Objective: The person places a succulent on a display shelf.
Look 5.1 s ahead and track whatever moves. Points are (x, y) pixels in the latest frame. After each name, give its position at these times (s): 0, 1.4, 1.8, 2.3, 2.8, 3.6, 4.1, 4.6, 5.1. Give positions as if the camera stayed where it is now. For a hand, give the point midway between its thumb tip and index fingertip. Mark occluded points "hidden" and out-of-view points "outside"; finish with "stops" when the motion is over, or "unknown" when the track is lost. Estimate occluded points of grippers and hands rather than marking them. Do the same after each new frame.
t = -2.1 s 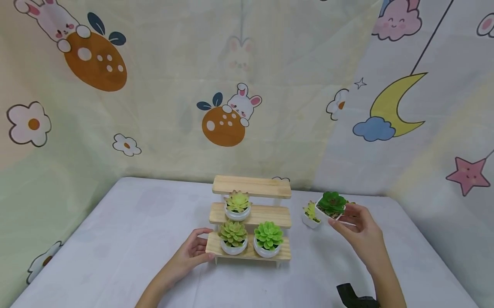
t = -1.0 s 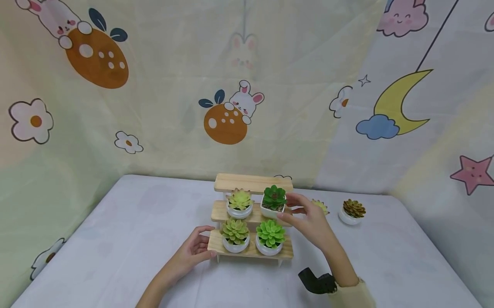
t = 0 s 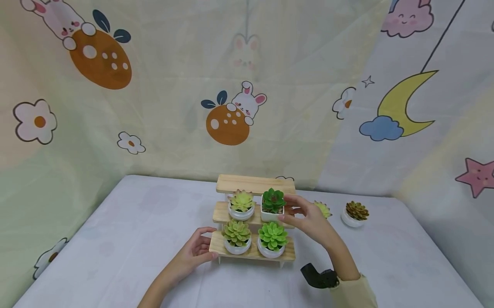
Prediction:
pale green succulent in square white pot: (321, 212) (321, 212) (321, 212) (321, 212) (318, 215) (316, 215) (317, 208) (322, 198) (302, 180)
right hand: (282, 207) (324, 203) (335, 204) (331, 214) (327, 220) (325, 219) (326, 212) (331, 202) (312, 184)

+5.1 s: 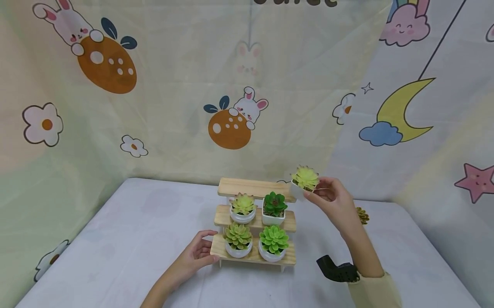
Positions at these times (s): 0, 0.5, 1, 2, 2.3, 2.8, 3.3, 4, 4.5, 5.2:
pale green succulent in square white pot: (303, 182) (280, 174) (255, 173) (244, 177) stops
right hand: (313, 187) (289, 177) (263, 175) (252, 176) (252, 176) (253, 176) (275, 174) (338, 197) (368, 207) (370, 217)

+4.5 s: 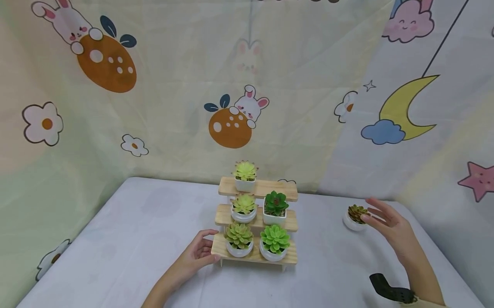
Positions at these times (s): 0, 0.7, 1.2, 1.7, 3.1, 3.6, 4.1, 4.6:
brownish succulent in round white pot: (356, 217) (356, 217) (357, 219) (358, 219) (363, 210) (348, 196) (313, 185) hidden
right hand: (370, 206) (372, 216) (368, 222) (365, 222) (366, 216) (353, 199) (318, 188) unknown

